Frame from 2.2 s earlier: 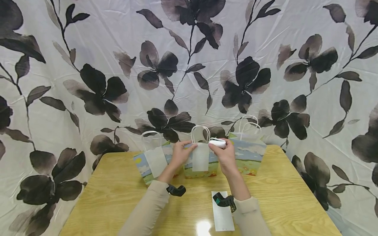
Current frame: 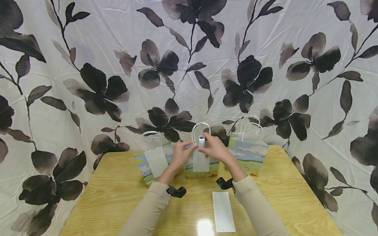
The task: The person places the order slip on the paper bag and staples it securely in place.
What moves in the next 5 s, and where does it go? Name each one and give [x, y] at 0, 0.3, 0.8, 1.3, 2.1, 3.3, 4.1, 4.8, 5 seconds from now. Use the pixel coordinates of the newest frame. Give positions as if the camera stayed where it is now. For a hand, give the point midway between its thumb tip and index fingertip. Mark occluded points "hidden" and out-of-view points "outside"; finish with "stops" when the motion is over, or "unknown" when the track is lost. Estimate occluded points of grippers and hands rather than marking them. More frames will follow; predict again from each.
small white stapler: [201, 142] [201, 142] [201, 143] [201, 143] [202, 144] [215, 138] [240, 159] [251, 179] [253, 182]
left hand: [192, 144] [193, 144] [192, 144] [192, 144] [193, 144] [193, 144] [188, 136] [179, 169] [176, 178]
right hand: [193, 143] [194, 144] [194, 145] [193, 145] [194, 147] [203, 139] [227, 158] [238, 177] [241, 180]

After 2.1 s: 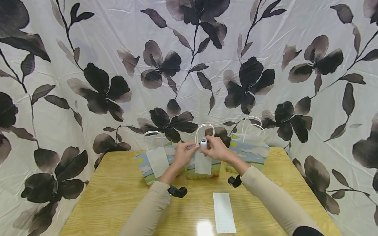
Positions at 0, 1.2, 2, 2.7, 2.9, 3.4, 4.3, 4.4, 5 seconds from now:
small white stapler: [204, 145] [217, 139] [241, 160] [252, 181] [254, 184] [256, 191] [257, 197] stops
left hand: [194, 145] [194, 145] [189, 137] [180, 169] [177, 178] [170, 201] [169, 206] [170, 205] [177, 202]
right hand: [195, 148] [204, 139] [229, 159] [239, 178] [242, 181] [245, 187] [246, 194] stops

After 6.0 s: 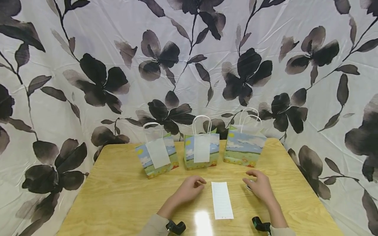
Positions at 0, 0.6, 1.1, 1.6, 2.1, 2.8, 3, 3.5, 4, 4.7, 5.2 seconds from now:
white paper order slip: [222, 200] [222, 200] [222, 199] [221, 197] [227, 174] [240, 152] [241, 151] [242, 152] [247, 158] stops
landscape-print paper bag: [244, 149] [244, 149] [244, 149] [244, 149] [244, 149] [244, 149] [245, 150] [244, 155] [244, 160] stops
left hand: [200, 183] [208, 182] [208, 184] [207, 182] [218, 165] [232, 142] [234, 142] stops
right hand: [238, 174] [237, 174] [238, 172] [248, 162] [260, 136] [248, 132] [249, 135] [249, 140] [249, 142] [245, 145] [244, 145]

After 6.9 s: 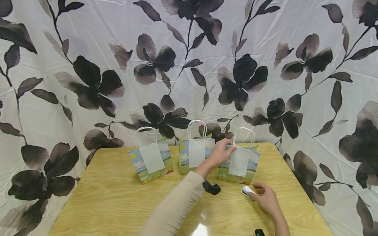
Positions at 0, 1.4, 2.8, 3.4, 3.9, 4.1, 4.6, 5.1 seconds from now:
small white stapler: [249, 193] [255, 176] [242, 145] stops
right hand: [243, 187] [241, 172] [231, 146] [232, 147] stops

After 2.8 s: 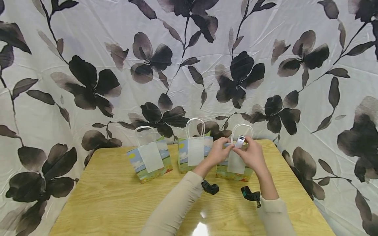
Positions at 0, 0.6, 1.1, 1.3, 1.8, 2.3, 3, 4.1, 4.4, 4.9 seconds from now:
small white stapler: [240, 142] [239, 143] [242, 142] [241, 143] [241, 144] [240, 144] [239, 143] [273, 152] [272, 160] [270, 171]
left hand: [227, 146] [228, 145] [229, 146] [228, 145] [229, 145] [228, 146] [228, 145] [228, 139] [225, 142] [208, 175]
right hand: [230, 144] [231, 145] [232, 146] [232, 145] [231, 146] [231, 147] [231, 146] [262, 152] [262, 159] [260, 169]

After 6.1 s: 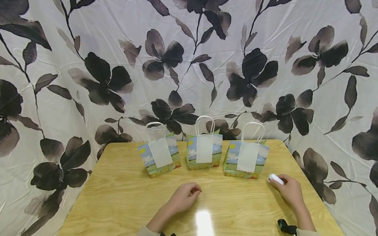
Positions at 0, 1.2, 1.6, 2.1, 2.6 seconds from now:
small white stapler: [276, 180] [267, 181] [263, 182] [254, 183] [251, 183]
left hand: [196, 191] [188, 193] [186, 194] [183, 195] [172, 194]
right hand: [265, 177] [258, 179] [254, 181] [245, 182] [243, 180]

